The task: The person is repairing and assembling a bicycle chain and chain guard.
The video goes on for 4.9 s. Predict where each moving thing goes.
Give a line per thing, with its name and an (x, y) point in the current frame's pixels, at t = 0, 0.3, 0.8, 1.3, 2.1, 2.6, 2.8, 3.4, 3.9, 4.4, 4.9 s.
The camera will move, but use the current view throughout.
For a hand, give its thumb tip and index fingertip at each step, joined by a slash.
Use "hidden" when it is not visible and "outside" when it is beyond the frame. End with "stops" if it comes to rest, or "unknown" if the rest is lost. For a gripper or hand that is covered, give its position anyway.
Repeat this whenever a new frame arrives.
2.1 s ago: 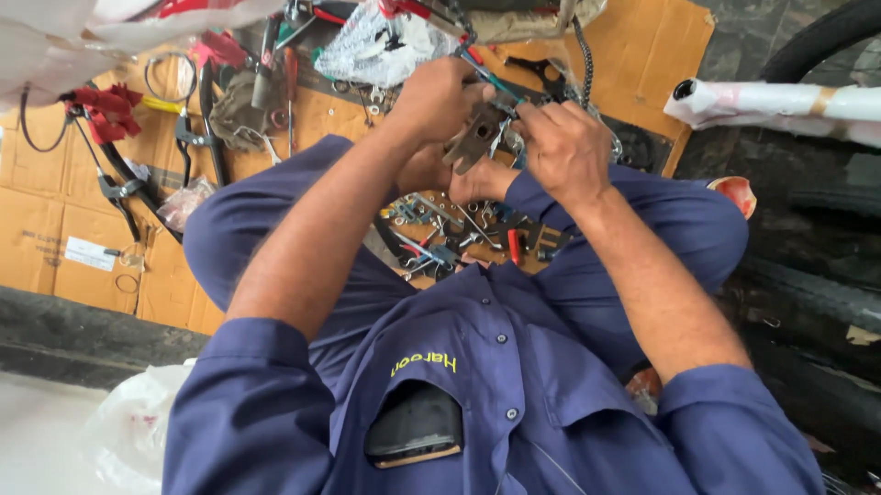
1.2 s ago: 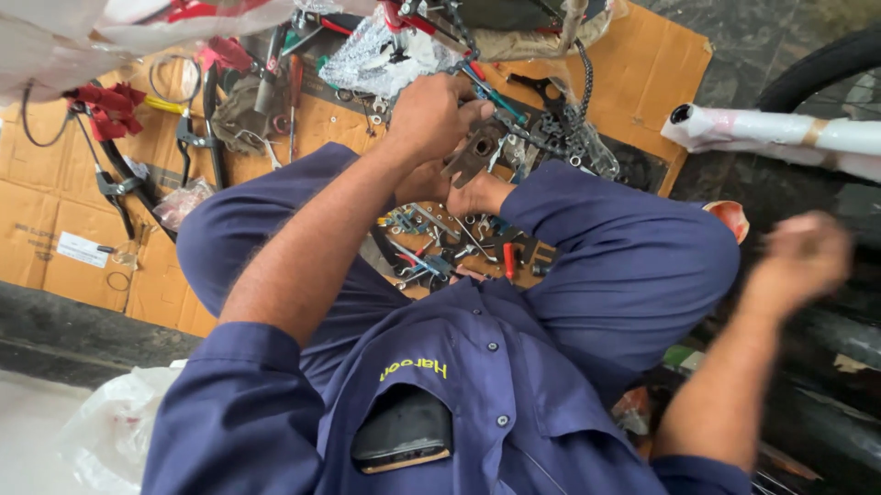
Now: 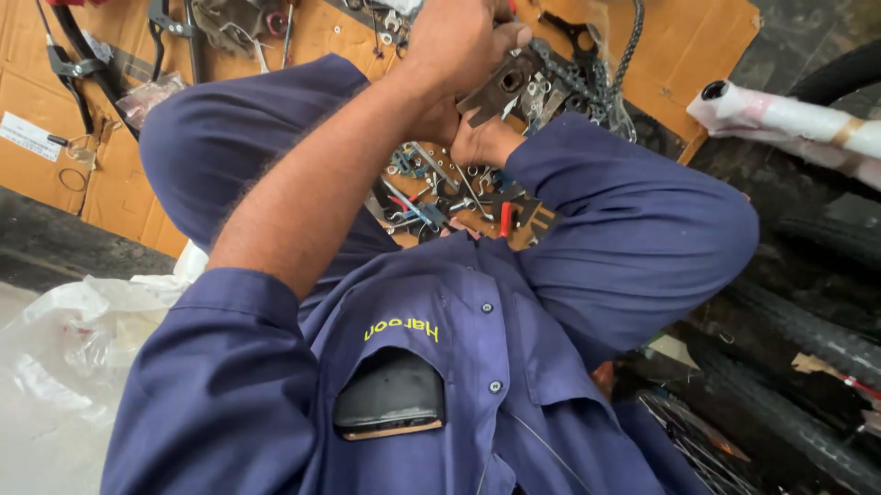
blue claw hammer: hidden hidden (864, 294) (626, 145) (639, 132) (602, 141) (675, 124) (764, 106) (767, 119) (664, 125) (702, 108)
bicycle chain: (546, 58) (541, 56) (541, 51) (537, 50) (541, 41) stops
left hand: (528, 30)/(508, 14) (522, 29)/(511, 15) (523, 32)/(497, 31) (517, 28)/(497, 30) (522, 30)/(497, 32) (523, 28)/(498, 30) (521, 30)/(496, 32) (523, 33)/(491, 34) (522, 35)/(489, 30) (523, 34)/(489, 27) (520, 36)/(499, 34)
right hand: (608, 285)/(609, 282) (593, 254)/(594, 249) (817, 289)/outside (602, 181)/(651, 122) (614, 164)/(666, 102) (599, 159)/(636, 107) (637, 160)/(699, 96) (670, 152)/(762, 88) (669, 160)/(768, 105) (626, 159)/(693, 100) (661, 143)/(724, 68)

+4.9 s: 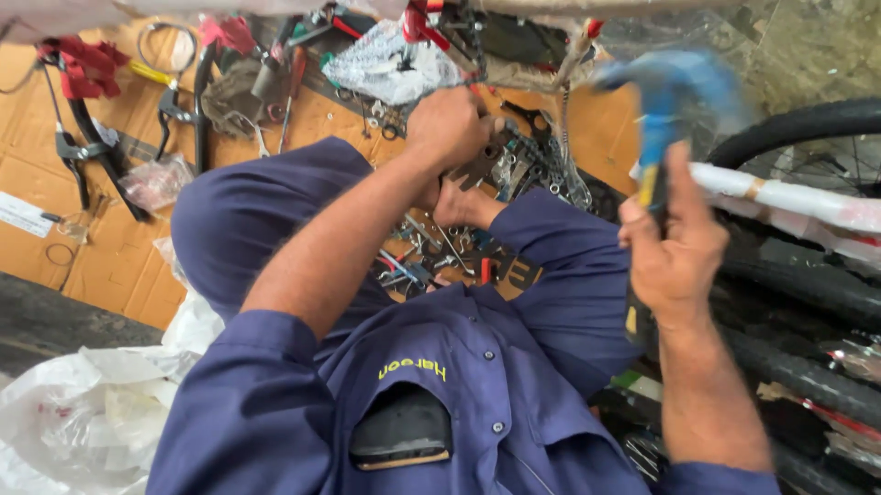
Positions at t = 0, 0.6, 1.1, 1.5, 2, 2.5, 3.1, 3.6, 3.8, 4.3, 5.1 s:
blue claw hammer: (651, 179) (586, 199) (599, 210) (596, 207) (581, 209) (569, 206) (594, 227) (590, 249) (579, 242) (577, 190) (618, 193)
left hand: (501, 127)/(483, 125) (499, 126)/(484, 123) (496, 125)/(484, 123) (497, 121)/(482, 120) (496, 126)/(481, 124) (494, 125)/(485, 124) (484, 115)/(471, 119) (486, 113)/(475, 115) (484, 114)/(473, 117) (496, 118)/(487, 105) (497, 119)/(484, 119)
right hand: (624, 206)/(662, 150) (579, 217)/(608, 167) (584, 219)/(609, 169) (581, 225)/(612, 173) (566, 227)/(594, 182) (560, 226)/(581, 183) (578, 238)/(610, 200) (584, 265)/(599, 217) (577, 262)/(583, 220) (573, 187)/(567, 175) (519, 144)/(525, 134)

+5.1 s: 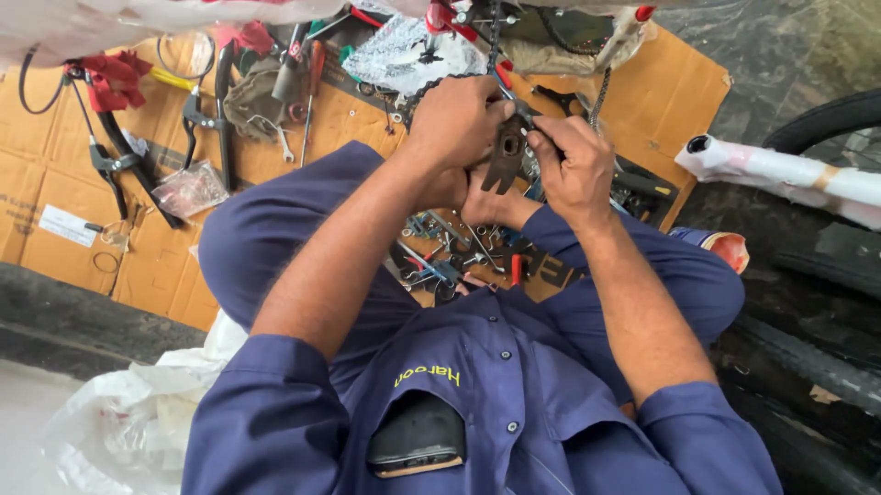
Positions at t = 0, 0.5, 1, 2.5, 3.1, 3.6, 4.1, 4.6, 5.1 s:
blue claw hammer: (628, 179) (628, 179) (628, 179) (628, 179) (628, 179) (628, 179) (582, 172) (598, 155) (634, 240)
bicycle chain: (520, 113) (521, 115) (529, 115) (528, 110) (529, 109) (532, 111) (513, 112) (503, 106) (512, 101)
right hand: (531, 131)/(538, 120) (534, 130)/(541, 116) (600, 157)/(604, 160) (560, 131)/(567, 124) (537, 121)/(563, 100) (535, 127)/(562, 102) (569, 180)/(585, 159) (580, 146)/(598, 137) (636, 250)/(636, 208)

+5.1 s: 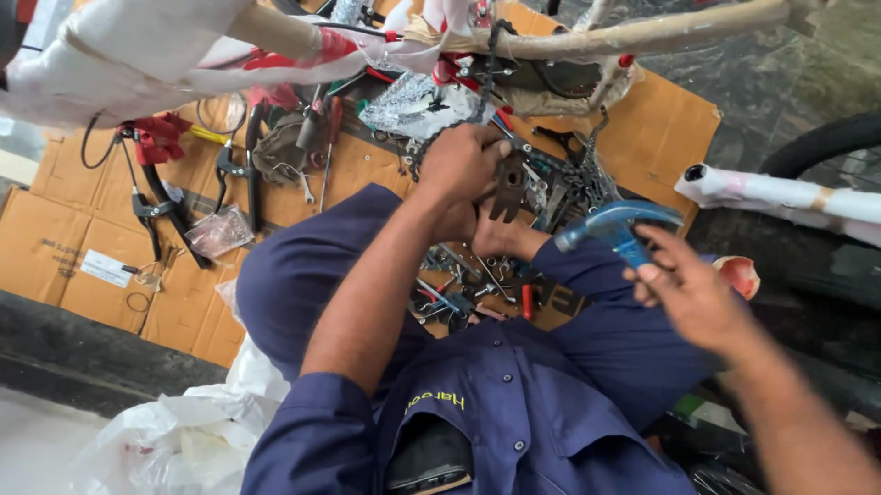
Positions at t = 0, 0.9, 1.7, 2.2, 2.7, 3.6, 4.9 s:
blue claw hammer: (641, 261) (619, 199) (545, 154) (583, 189) (592, 214) (609, 201) (575, 217)
bicycle chain: (513, 142) (516, 145) (500, 141) (506, 143) (507, 143) (503, 145) (492, 139)
rusty claw hammer: (508, 187) (507, 192) (504, 193) (502, 192) (503, 189) (495, 196) (481, 193)
left hand: (507, 147)/(502, 142) (504, 147)/(500, 140) (506, 150)/(500, 144) (502, 148)/(499, 141) (501, 150)/(498, 144) (500, 148)/(496, 142) (490, 139)/(484, 137)
right hand: (645, 270)/(640, 230) (613, 193)/(620, 154) (518, 153)/(538, 124) (555, 180)/(574, 160) (578, 214)/(599, 146) (586, 201)/(622, 139) (559, 206)/(584, 161)

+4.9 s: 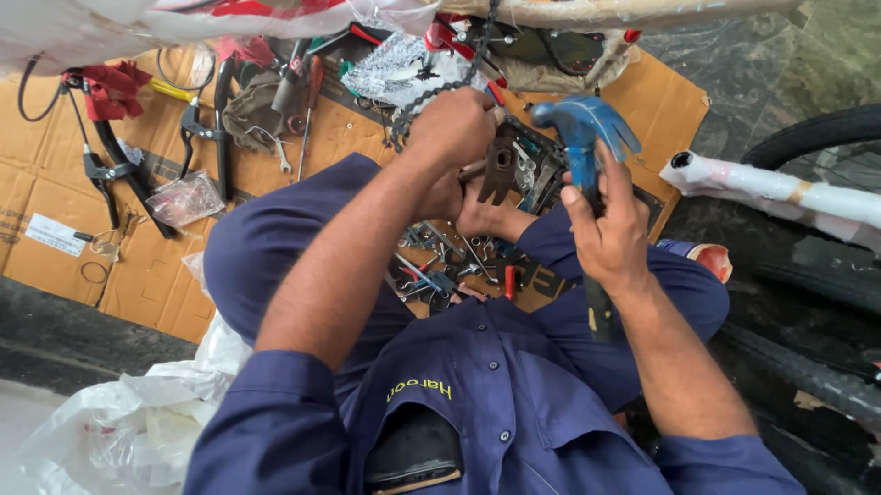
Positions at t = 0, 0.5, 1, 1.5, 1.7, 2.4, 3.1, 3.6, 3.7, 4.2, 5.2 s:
blue claw hammer: (588, 199) (573, 203) (661, 215) (594, 217) (582, 211) (639, 165) (553, 245) (652, 260) (657, 261) (835, 345) (580, 243)
bicycle chain: (501, 114) (499, 114) (512, 122) (515, 108) (511, 111) (514, 116) (509, 105) (507, 96) (517, 102) (480, 89) (598, 185)
rusty claw hammer: (497, 168) (497, 168) (497, 168) (497, 168) (497, 168) (497, 168) (508, 150) (525, 149) (535, 149) (613, 179) (529, 201)
left hand: (499, 113)/(492, 111) (497, 116)/(490, 114) (500, 112)/(490, 115) (497, 110)/(492, 117) (497, 112)/(492, 114) (498, 109)/(494, 106) (500, 104)/(499, 96) (518, 109)/(511, 92) (522, 96)/(516, 84) (461, 105)/(452, 103) (574, 217)/(601, 198)
right hand: (569, 188)/(599, 142) (552, 195)/(570, 150) (595, 196)/(655, 156) (586, 200)/(617, 143) (578, 189)/(594, 134) (619, 169)/(668, 122) (511, 147)/(540, 135) (495, 139)/(524, 118) (495, 139)/(518, 137) (571, 138)/(589, 143) (520, 170)/(515, 177)

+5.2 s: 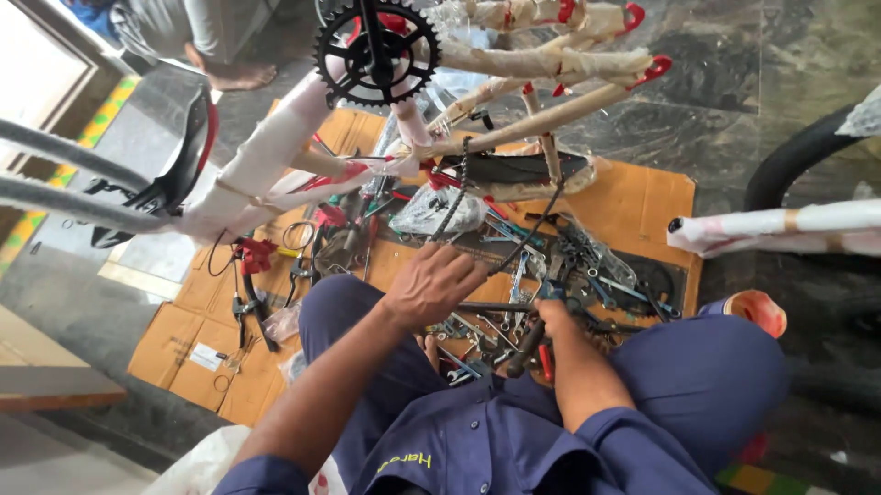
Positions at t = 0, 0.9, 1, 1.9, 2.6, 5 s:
blue claw hammer: (534, 330) (361, 376) stops
bicycle chain: (475, 261) (592, 165) (603, 153) outside (438, 4) (507, 39)
rusty claw hammer: (502, 307) (322, 364) stops
left hand: (465, 288)/(480, 270) (525, 191)/(527, 173) (524, 186)/(518, 180) outside (290, 35)/(269, 18) (327, 143)/(329, 129)
right hand: (532, 295)/(530, 303) (692, 134)/(700, 119) (708, 112)/(716, 105) outside outside (706, 37)/(698, 34)

